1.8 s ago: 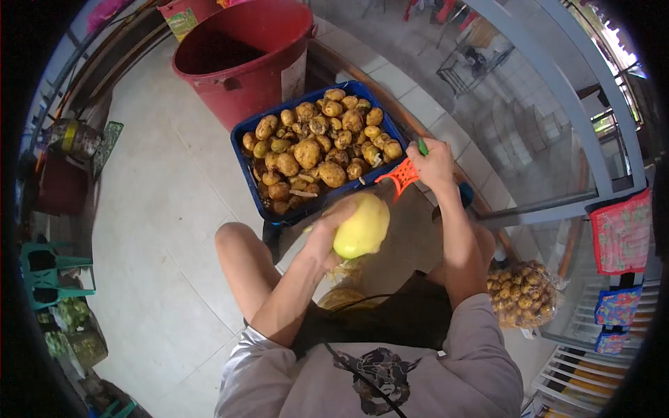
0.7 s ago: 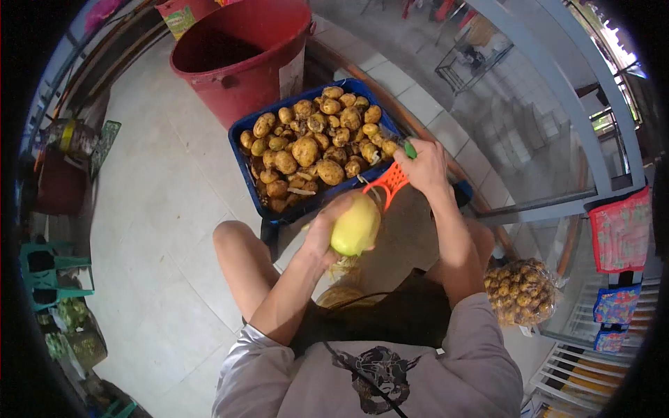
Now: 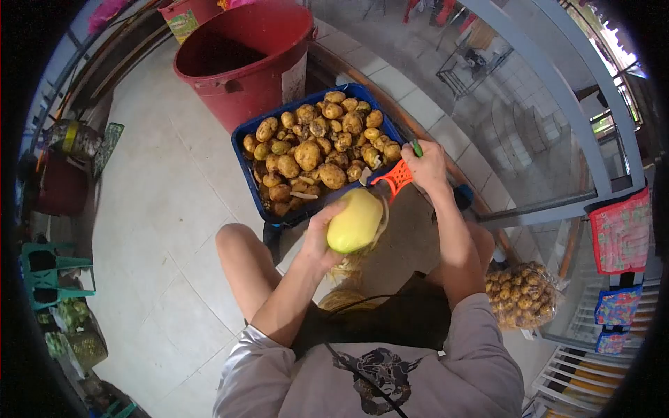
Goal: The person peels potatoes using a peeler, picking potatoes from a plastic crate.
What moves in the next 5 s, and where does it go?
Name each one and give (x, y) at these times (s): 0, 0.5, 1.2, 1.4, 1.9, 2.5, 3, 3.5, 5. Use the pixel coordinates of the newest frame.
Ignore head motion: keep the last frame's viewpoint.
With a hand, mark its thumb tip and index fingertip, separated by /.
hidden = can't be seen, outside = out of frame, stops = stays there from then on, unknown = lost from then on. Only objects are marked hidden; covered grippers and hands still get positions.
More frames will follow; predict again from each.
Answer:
orange peeler: (397, 178) (399, 182) (409, 174) (407, 179) (408, 184) (404, 198) (406, 196) (399, 198) (401, 184)
green-handled knife: (415, 146) (419, 149) (430, 142) (427, 146) (428, 150) (422, 157) (419, 154) (411, 153) (416, 148)
large yellow-green potato: (354, 220) (354, 220) (365, 231) (355, 216) (352, 213) (363, 229) (369, 235) (367, 236) (364, 228)
left hand: (343, 200)/(363, 197) (343, 200)/(363, 195) (353, 211)/(379, 207) (335, 194)/(369, 199) (358, 238)/(359, 193) (370, 259)/(372, 217) (373, 266)/(380, 227) (371, 267)/(376, 227) (361, 251)/(375, 216)
right hand: (403, 145)/(414, 157) (409, 151)/(419, 158) (419, 144)/(426, 151) (419, 144)/(427, 155) (415, 152)/(423, 164) (404, 161)/(410, 164) (403, 160)/(411, 166) (396, 163)/(406, 171) (399, 158)/(408, 162)

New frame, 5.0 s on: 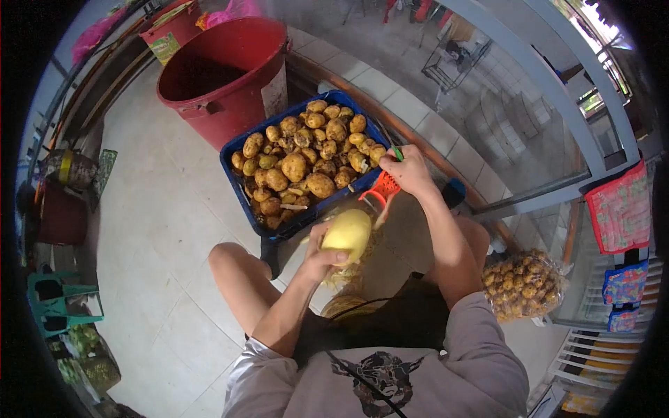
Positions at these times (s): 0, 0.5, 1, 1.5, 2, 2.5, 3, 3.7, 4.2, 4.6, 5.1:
orange peeler: (384, 187) (387, 188) (376, 198) (383, 192) (359, 253) (370, 233) (376, 206) (385, 204) (390, 183) (401, 188) (428, 182)
green-handled knife: (395, 149) (400, 151) (396, 158) (402, 153) (340, 215) (366, 188) (393, 157) (399, 157) (407, 144) (417, 148) (444, 148)
large yellow-green potato: (347, 235) (342, 229) (325, 216) (328, 223) (311, 210) (313, 212) (341, 229) (348, 236) (318, 218) (297, 175) (220, 75)
left hand: (345, 258)/(358, 222) (338, 246)/(348, 211) (329, 237)/(313, 192) (307, 238)/(322, 196) (316, 231)/(297, 191) (311, 235)/(300, 190) (331, 251)/(335, 206) (342, 255)/(344, 212) (286, 209)/(329, 199) (271, 169)/(301, 167) (230, 72)/(215, 67)
right hand: (379, 162)/(390, 165) (389, 161)/(401, 169) (380, 159)/(391, 170) (387, 153)/(396, 161) (349, 222)/(359, 209) (368, 204)/(376, 195) (384, 160)/(393, 169) (384, 162)/(396, 168) (396, 151)/(407, 159) (408, 156)/(419, 167) (436, 151)/(445, 163)

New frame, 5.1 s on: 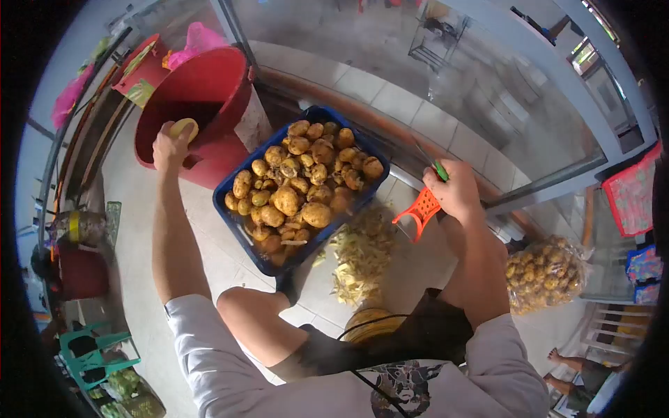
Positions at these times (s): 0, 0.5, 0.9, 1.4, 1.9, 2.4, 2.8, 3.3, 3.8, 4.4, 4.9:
orange peeler: (422, 209) (428, 212) (421, 222) (401, 233) (327, 258) (354, 218) (344, 253) (326, 276) (336, 260) (340, 251) (359, 219)
green-handled knife: (436, 165) (439, 169) (433, 181) (407, 188) (337, 228) (366, 177) (343, 211) (327, 255) (352, 222) (357, 213) (372, 177)
medium oval potato: (317, 214) (317, 214) (322, 218) (302, 209) (304, 254) (320, 272) (329, 279) (315, 270) (313, 261) (310, 267) (322, 272)
left hand: (191, 127)/(177, 123) (200, 138)/(194, 137) (316, 222)/(325, 204) (269, 198)/(290, 187) (287, 242)/(299, 229) (309, 257)/(329, 248) (314, 254)/(327, 247) (293, 247)/(308, 243) (298, 246)/(315, 241) (296, 252)/(321, 246) (307, 257)/(334, 249)
right hand: (427, 172)/(440, 182) (431, 175)/(441, 183) (423, 186)/(432, 189) (403, 196)/(415, 197) (328, 231)/(339, 219) (349, 185)/(358, 186) (337, 218)/(352, 211) (334, 244)/(337, 237) (336, 227)/(346, 219) (339, 216)/(351, 211) (357, 182)/(369, 186)

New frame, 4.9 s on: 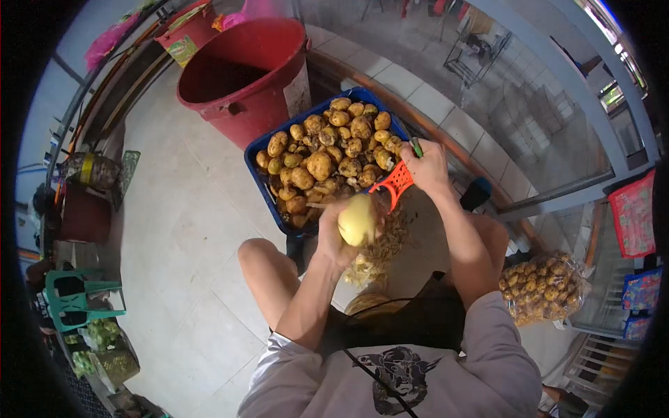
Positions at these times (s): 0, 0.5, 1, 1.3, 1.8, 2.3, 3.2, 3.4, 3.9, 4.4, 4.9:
orange peeler: (397, 181) (399, 181) (394, 183) (380, 210) (391, 192) (397, 181) (366, 218) (396, 180) (382, 202) (367, 220) (372, 212)
green-handled knife: (415, 145) (416, 146) (412, 148) (397, 175) (412, 153) (415, 148) (374, 197) (415, 145) (394, 164) (375, 195) (388, 178)
medium oval potato: (358, 220) (363, 227) (363, 232) (349, 214) (349, 216) (361, 228) (351, 218) (360, 232) (358, 223) (350, 221) (345, 214)
left hand: (347, 202)/(372, 201) (353, 206)/(378, 207) (354, 208)/(375, 210) (334, 201)/(356, 192) (340, 202)/(362, 196) (353, 209)/(372, 205) (334, 197)/(351, 193) (350, 205)/(368, 207) (347, 202)/(365, 202) (342, 200)/(358, 202) (334, 195)/(350, 194)
right hand: (402, 146)/(409, 154) (401, 152)/(406, 154) (399, 148)/(410, 151) (385, 174)/(393, 170) (396, 153)/(406, 160) (400, 151)/(407, 158) (375, 186)/(385, 182) (400, 151)/(410, 152) (386, 165)/(396, 165) (374, 187)/(381, 177) (376, 179)/(386, 173)

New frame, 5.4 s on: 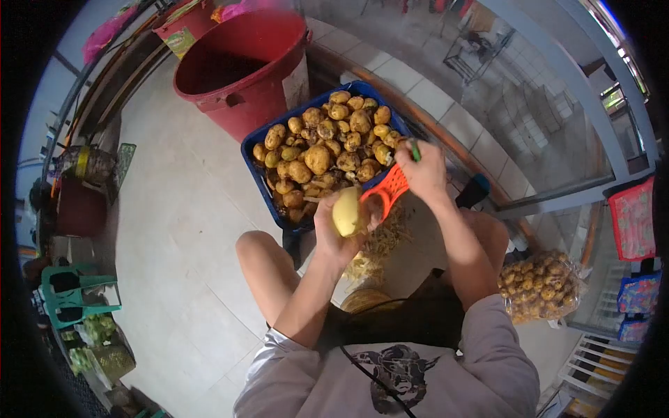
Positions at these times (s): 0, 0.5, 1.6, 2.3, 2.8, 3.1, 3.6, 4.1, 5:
orange peeler: (390, 187) (400, 175) (377, 203) (378, 200) (368, 212) (400, 176) (390, 196) (366, 215) (399, 178)
green-handled knife: (414, 149) (422, 140) (393, 165) (392, 166) (374, 183) (418, 134) (397, 154) (367, 198) (421, 139)
medium oval potato: (350, 212) (356, 217) (356, 217) (355, 215) (347, 211) (365, 225) (366, 234) (349, 206) (351, 209)
left hand: (340, 195)/(364, 194) (346, 198)/(368, 196) (345, 194)/(361, 195) (338, 193)/(356, 193) (327, 194)/(346, 193) (357, 195)/(376, 202) (362, 201)/(374, 205) (330, 190)/(350, 188) (331, 185)/(352, 188)
right hand: (399, 151)/(406, 159) (407, 142)/(414, 152) (379, 174)/(390, 163) (381, 168)/(392, 156) (374, 183)/(383, 173) (406, 139)/(410, 148) (389, 160)/(400, 164) (378, 183)/(385, 173) (406, 142)/(412, 148)

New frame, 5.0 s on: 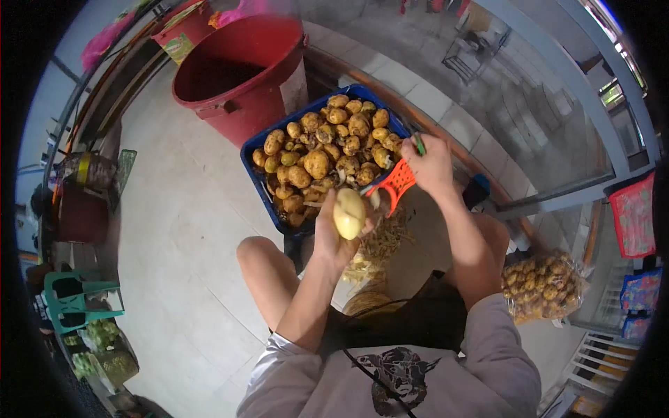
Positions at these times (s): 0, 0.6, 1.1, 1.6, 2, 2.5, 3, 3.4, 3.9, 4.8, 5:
orange peeler: (397, 182) (386, 198) (401, 178) (403, 177) (385, 195) (361, 225) (370, 230) (392, 189) (394, 189) (399, 179) (366, 219)
green-handled knife: (418, 142) (396, 150) (422, 138) (421, 140) (402, 159) (365, 210) (362, 221) (416, 151) (416, 151) (419, 141) (378, 192)
medium oval potato: (349, 213) (364, 221) (357, 216) (363, 226) (359, 227) (347, 214) (346, 212) (349, 217) (354, 221) (360, 234) (344, 214)
left hand: (329, 190)/(350, 193) (350, 193)/(368, 198) (342, 192)/(365, 196) (359, 203)/(379, 210) (343, 203)/(363, 201) (333, 197)/(352, 197) (332, 197)/(356, 192) (334, 198)/(357, 193) (344, 203)/(361, 197) (352, 208)/(373, 206) (332, 197)/(346, 197)
right hand: (403, 146)/(409, 151) (387, 158)/(402, 162) (407, 139)/(416, 152) (404, 141)/(413, 149) (391, 160)/(402, 157) (371, 192)/(379, 187) (373, 190)/(381, 187) (400, 147)/(404, 153) (401, 149)/(407, 157) (399, 145)/(407, 153) (368, 188)/(383, 186)

